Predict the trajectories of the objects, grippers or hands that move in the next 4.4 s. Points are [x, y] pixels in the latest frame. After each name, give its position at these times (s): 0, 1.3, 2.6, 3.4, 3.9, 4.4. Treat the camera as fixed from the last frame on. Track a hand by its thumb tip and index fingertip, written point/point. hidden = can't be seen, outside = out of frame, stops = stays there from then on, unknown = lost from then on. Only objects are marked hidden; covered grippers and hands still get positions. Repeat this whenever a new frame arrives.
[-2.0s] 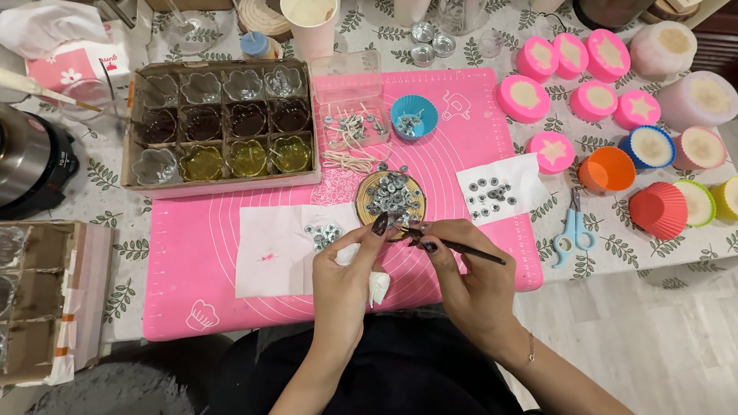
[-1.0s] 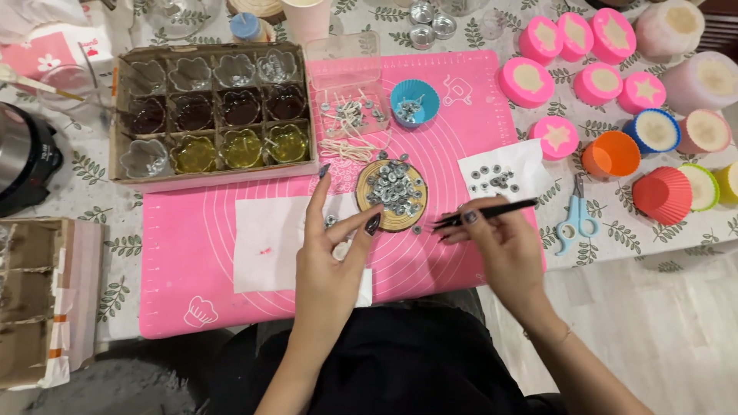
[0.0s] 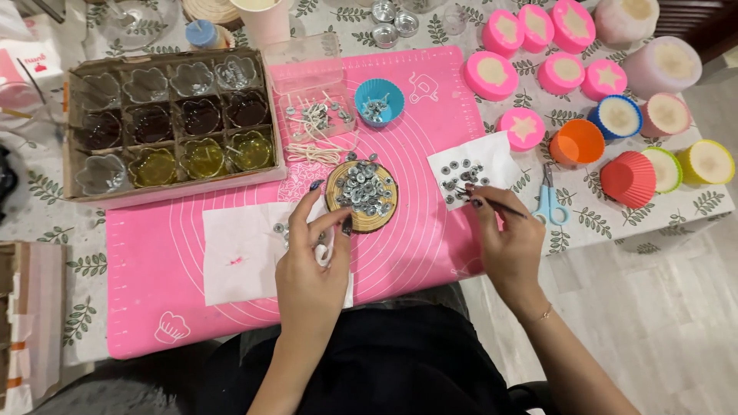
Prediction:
black tweezers: [496, 205] [449, 192] [413, 291] [338, 293] [380, 251] [432, 215]
small crumpled white tissue: hidden [370, 240] [338, 264] [216, 255] [231, 253] [316, 259]
round metal wick tab: hidden hidden [372, 242] [307, 250] [315, 249] hidden
left hand: [343, 233]/[312, 189] [383, 224]/[364, 173] [338, 247]/[349, 198] [233, 238]/[231, 217] [252, 232]/[256, 219] [326, 229]/[309, 194]
right hand: [482, 200]/[479, 192] [440, 190]/[429, 191] [405, 297]/[410, 300] [341, 293]/[323, 284] [366, 251]/[358, 240] [421, 217]/[416, 209]

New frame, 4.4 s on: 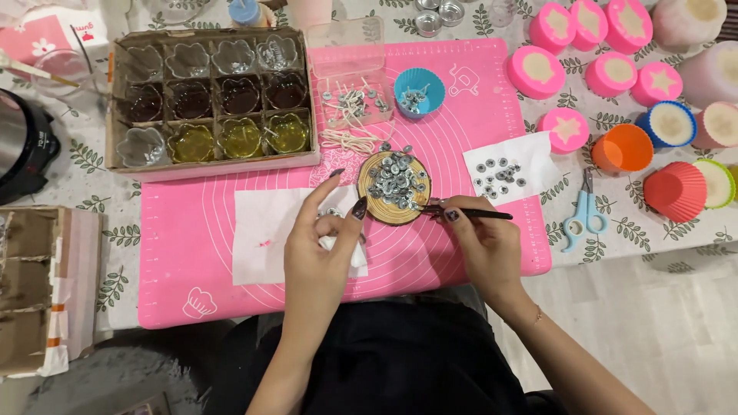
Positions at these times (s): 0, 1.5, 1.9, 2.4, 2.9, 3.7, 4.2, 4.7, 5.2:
black tweezers: [465, 212] [464, 215] [457, 216] [472, 196] [483, 199] [494, 189] [479, 208] [464, 216] [460, 206]
small crumpled white tissue: [346, 248] [377, 238] [377, 239] [376, 240] [394, 232] [409, 227] [406, 192] [399, 194] [395, 195]
left hand: [359, 218]/[343, 182] [400, 220]/[378, 180] [400, 221]/[375, 179] [400, 221]/[371, 183] [391, 213]/[399, 198] [378, 234]/[401, 195] [377, 228]/[373, 166] [377, 219]/[389, 199] [369, 215]/[379, 198]
right hand: [453, 213]/[447, 205] [443, 213]/[446, 213] [437, 215]/[440, 213] [469, 188]/[466, 196] [486, 185]/[481, 197] [496, 173]/[489, 189] [464, 201]/[462, 201] [449, 212]/[447, 208] [445, 204]/[443, 203]

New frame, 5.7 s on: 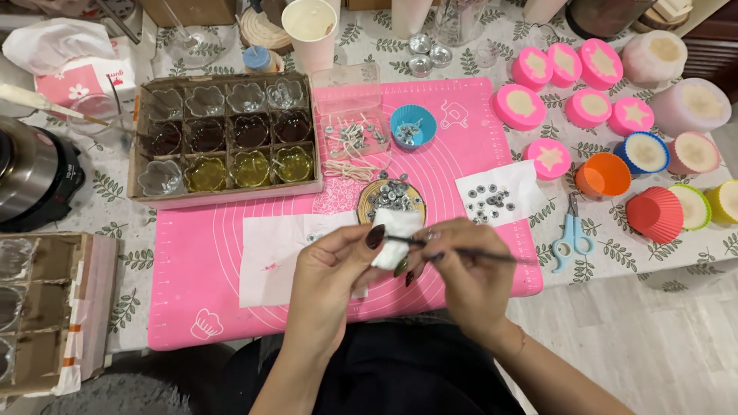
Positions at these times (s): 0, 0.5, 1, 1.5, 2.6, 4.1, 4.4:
black tweezers: [459, 250] [451, 229] [453, 259] [453, 229] [446, 256] [473, 342] [459, 338]
small crumpled white tissue: [394, 236] [394, 223] [389, 244] [397, 224] [369, 265] [357, 300] [373, 310]
round metal wick tab: hidden hidden hidden hidden [406, 236] [367, 248] [391, 256]
left hand: [372, 240]/[383, 234] [376, 238]/[384, 228] [368, 241]/[373, 240] [374, 238]/[374, 237] [403, 252]/[391, 221] [354, 252]/[380, 237] [371, 256]/[404, 250]
right hand: [439, 242]/[439, 238] [438, 226]/[437, 229] [434, 253]/[434, 246] [436, 225]/[433, 230] [424, 220]/[418, 230] [423, 340]/[448, 309] [411, 320]/[432, 307]

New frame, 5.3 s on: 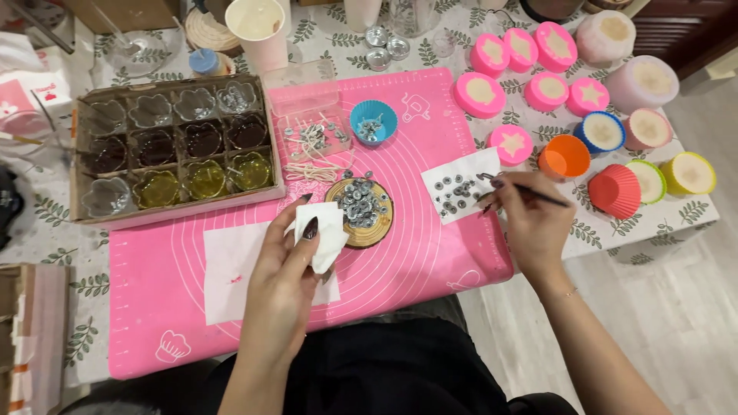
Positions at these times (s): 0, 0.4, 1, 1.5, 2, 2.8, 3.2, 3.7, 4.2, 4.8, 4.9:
black tweezers: [528, 191] [521, 184] [450, 212] [426, 228] [433, 205] [413, 325] [406, 322] [358, 290] [353, 300] [538, 177] [532, 179]
small crumpled white tissue: [322, 234] [328, 234] [385, 236] [359, 268] [320, 256] [360, 301] [339, 320] [235, 297] [239, 292] [283, 263] [289, 257]
round metal wick tab: hidden hidden hidden hidden hidden [375, 251] [370, 251] [342, 262] [326, 278] stops
left hand: [306, 236]/[310, 210] [313, 236]/[324, 213] [353, 235]/[387, 223] [343, 260]/[352, 233] [305, 250]/[321, 227] [346, 246]/[375, 245] [342, 258]/[371, 262] [216, 248]/[250, 244] [219, 243]/[243, 245] [272, 218]/[290, 224] [280, 213]/[297, 218]
right hand: [502, 181]/[501, 180] [495, 182]/[495, 175] [441, 207]/[435, 217] [423, 227]/[416, 227] [419, 204]/[416, 202] [382, 317]/[397, 311] [376, 317]/[391, 313] [354, 307]/[355, 299] [335, 306]/[333, 284] [519, 175]/[521, 165] [515, 180]/[514, 170]

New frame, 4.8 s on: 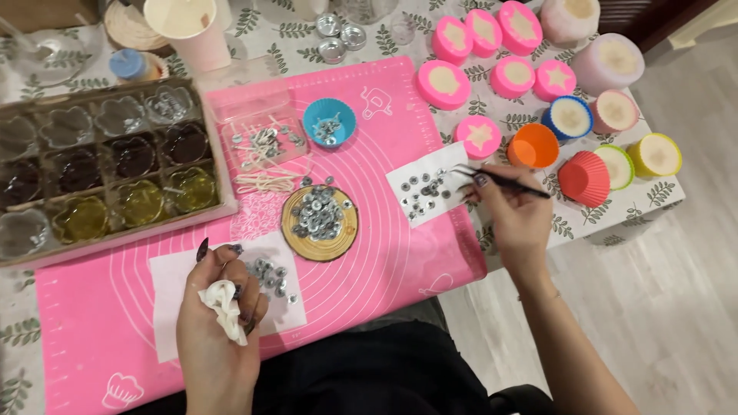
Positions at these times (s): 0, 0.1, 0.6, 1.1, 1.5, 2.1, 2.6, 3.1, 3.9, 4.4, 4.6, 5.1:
black tweezers: [503, 181] [496, 183] [500, 176] [500, 170] [496, 171] [507, 168] [389, 275] [315, 272] [375, 259] [372, 222] [381, 239] [374, 292]
small crumpled white tissue: [224, 308] [230, 300] [257, 268] [261, 256] [270, 256] [258, 251] [218, 294] [191, 337] [224, 371] [216, 358] [234, 349] [271, 349]
left hand: [206, 257]/[230, 261] [216, 250]/[238, 252] [242, 221]/[262, 227] [245, 212]/[264, 217] [253, 209]/[272, 214] [238, 207]/[260, 210] [177, 226]/[201, 225] [179, 287]/[184, 273] [217, 300]/[234, 303] [223, 297]/[240, 297] [236, 301]/[242, 291] [285, 318]/[258, 263]
right hand: [483, 180]/[484, 169] [479, 185]/[478, 173] [483, 173]/[481, 165] [482, 170]/[481, 162] [478, 169]/[476, 161] [492, 165]/[491, 160] [366, 263]/[364, 256] [285, 287]/[280, 271] [351, 263]/[352, 252] [354, 225]/[351, 221] [363, 240]/[359, 235] [355, 296]/[351, 281]

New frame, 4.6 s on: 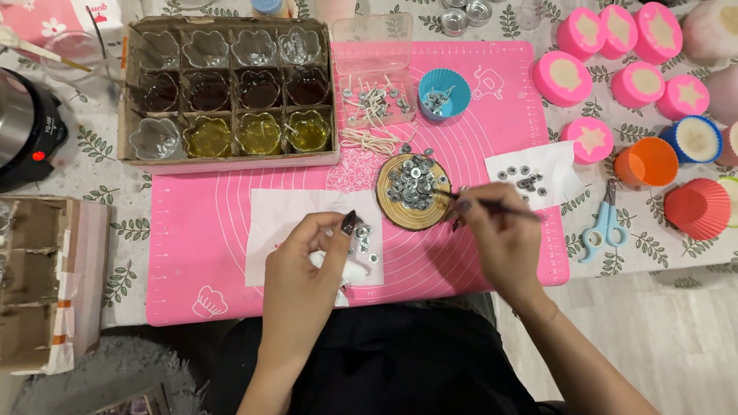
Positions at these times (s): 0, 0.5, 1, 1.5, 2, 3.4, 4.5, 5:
black tweezers: [489, 205] [468, 255] [479, 227] [485, 227] [478, 229] [483, 218] [494, 216] [484, 221]
small crumpled white tissue: [338, 273] [376, 281] [367, 272] [328, 268] [324, 263] hidden hidden hidden
left hand: [348, 230]/[349, 223] [391, 256]/[377, 198] [383, 246]/[362, 188] [325, 236]/[298, 188] [315, 226]/[300, 190] [396, 239]/[384, 184] [411, 238]/[399, 179] [411, 236]/[390, 181]
right hand: [470, 202]/[465, 196] [446, 255]/[449, 240] [463, 228]/[461, 220] [469, 225]/[465, 220] [457, 225]/[453, 221] [466, 216]/[461, 206] [471, 215]/[466, 209] [467, 218]/[464, 212]

